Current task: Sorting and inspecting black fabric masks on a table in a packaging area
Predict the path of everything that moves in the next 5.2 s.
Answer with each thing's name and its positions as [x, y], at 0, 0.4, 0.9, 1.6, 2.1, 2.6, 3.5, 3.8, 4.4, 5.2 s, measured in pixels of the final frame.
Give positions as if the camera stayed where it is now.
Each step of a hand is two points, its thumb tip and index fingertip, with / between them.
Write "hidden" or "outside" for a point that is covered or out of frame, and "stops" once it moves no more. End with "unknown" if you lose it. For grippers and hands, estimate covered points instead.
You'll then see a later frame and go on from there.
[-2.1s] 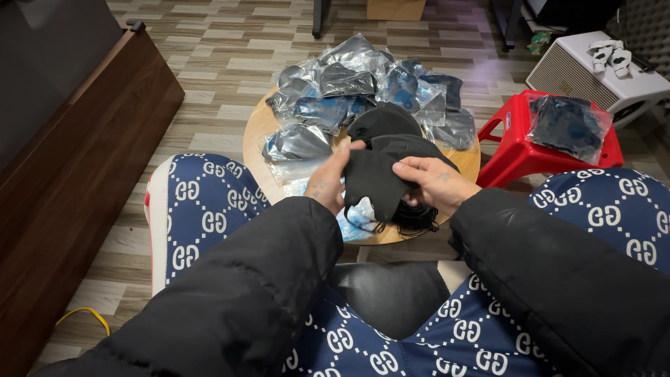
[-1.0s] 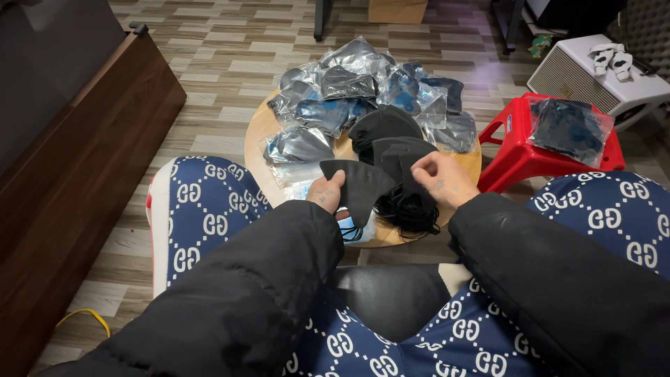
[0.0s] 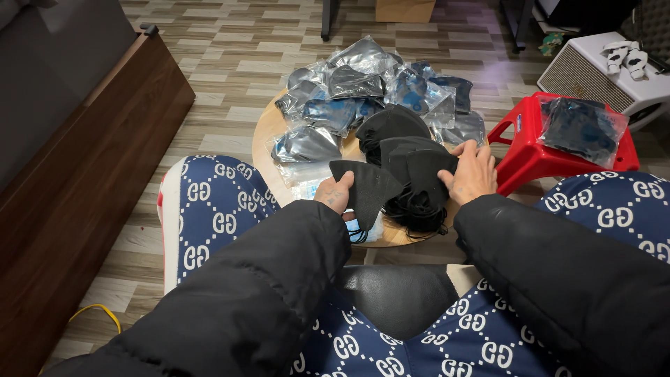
stack of black fabric masks: [367, 187] [367, 187] [361, 184] [377, 189] [381, 181] [384, 183] [366, 185] [367, 184] [368, 184] [375, 190]
black fabric mask: [429, 172] [433, 166] [418, 176] [382, 188] hidden hidden hidden hidden hidden hidden
black fabric mask: hidden hidden hidden hidden hidden hidden [426, 170] [432, 169] [432, 168] [384, 188]
left hand: [357, 169]/[347, 175] [355, 170]/[344, 177] [352, 166]/[342, 172] [362, 149]/[361, 171] [350, 144]/[361, 149] [355, 145]/[368, 141] [358, 169]/[346, 173] [358, 169]/[347, 173] [356, 170]/[345, 173] [379, 163]/[378, 171]
right hand: [440, 174]/[460, 156] [455, 154]/[460, 150] [425, 158]/[426, 152] [401, 178]/[408, 174] [402, 166]/[398, 176] [397, 164]/[393, 178] [435, 175]/[450, 159] [436, 178]/[459, 158] [458, 156]/[466, 153] [405, 175]/[410, 170]

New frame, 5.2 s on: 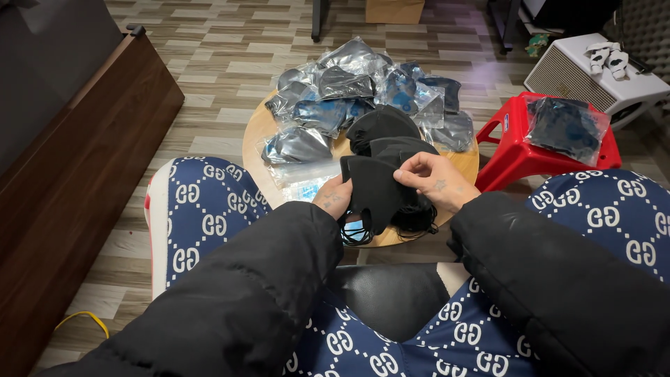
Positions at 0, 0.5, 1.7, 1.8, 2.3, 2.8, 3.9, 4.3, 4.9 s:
black fabric mask: hidden hidden hidden hidden [417, 170] [421, 171] [380, 193] hidden hidden
left hand: [371, 164]/[370, 172] [357, 158]/[350, 173] [351, 167]/[342, 175] [346, 167]/[337, 174] [351, 167]/[338, 173] [352, 168]/[340, 173] [369, 160]/[365, 171] [361, 157]/[356, 170] [345, 145]/[361, 141]
right hand: [396, 176]/[402, 171] [394, 171]/[396, 173] [406, 167]/[403, 171] [414, 172]/[413, 169] [423, 177]/[441, 157] [435, 166]/[450, 157] [394, 179]/[399, 173] [393, 170]/[394, 175] [392, 163]/[385, 174]

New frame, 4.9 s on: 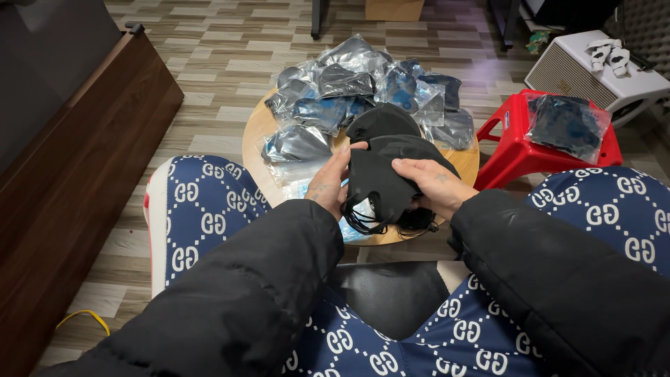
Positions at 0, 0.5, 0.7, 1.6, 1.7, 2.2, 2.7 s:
stack of black fabric masks: [377, 183] [378, 187] [361, 183] [365, 183] [365, 184] [360, 181] [350, 182]
black fabric mask: hidden hidden hidden [422, 170] [424, 169] [431, 160] [376, 179]
left hand: [346, 145]/[361, 140] [371, 167]/[367, 170] [351, 167]/[341, 171] [350, 168]/[338, 170] [351, 168]/[338, 170] [347, 167]/[335, 169] [349, 157]/[352, 164]
right hand: [393, 163]/[386, 173] [394, 163]/[391, 176] [409, 168]/[405, 170] [432, 178]/[455, 163] [436, 177]/[457, 162] [461, 149]/[462, 145] [405, 170]/[401, 163]

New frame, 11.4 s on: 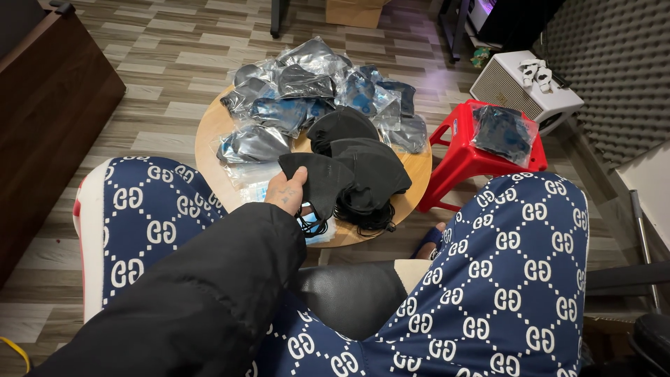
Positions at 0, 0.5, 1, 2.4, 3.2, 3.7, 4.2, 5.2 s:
stack of black fabric masks: [320, 180] [318, 181] [313, 178] [315, 183] [321, 189] [332, 196] [335, 186] [344, 187]
black fabric mask: [379, 174] [379, 174] [379, 174] [375, 172] [342, 200] [342, 196] hidden hidden
left hand: [310, 163]/[294, 169] [306, 165]/[293, 170] [298, 165]/[295, 169] [302, 167]/[289, 172] [320, 164]/[309, 168] [336, 158]/[332, 171] [314, 146]/[317, 157] [315, 145]/[332, 147]

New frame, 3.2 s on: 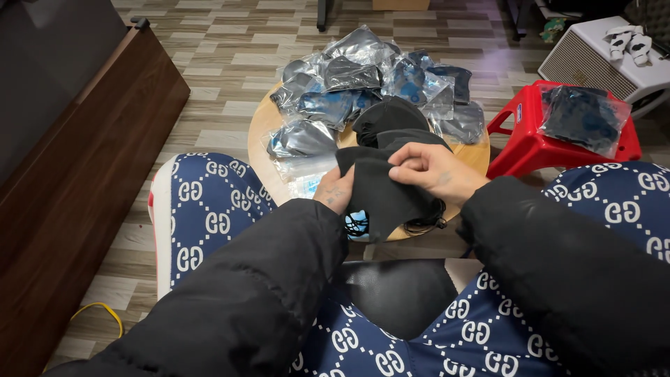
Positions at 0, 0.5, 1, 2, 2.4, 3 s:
stack of black fabric masks: [364, 182] [376, 189] [378, 179] [388, 180] [380, 189] [360, 183]
left hand: [363, 158]/[352, 161] [379, 151]/[375, 165] [357, 139]/[360, 150] [358, 138]/[376, 139] [372, 167]/[369, 174] [345, 165]/[330, 172]
right hand: [392, 176]/[388, 165] [394, 174]/[402, 164] [395, 156]/[393, 165] [390, 150]/[393, 171] [389, 156]/[395, 171] [418, 177]/[436, 148]

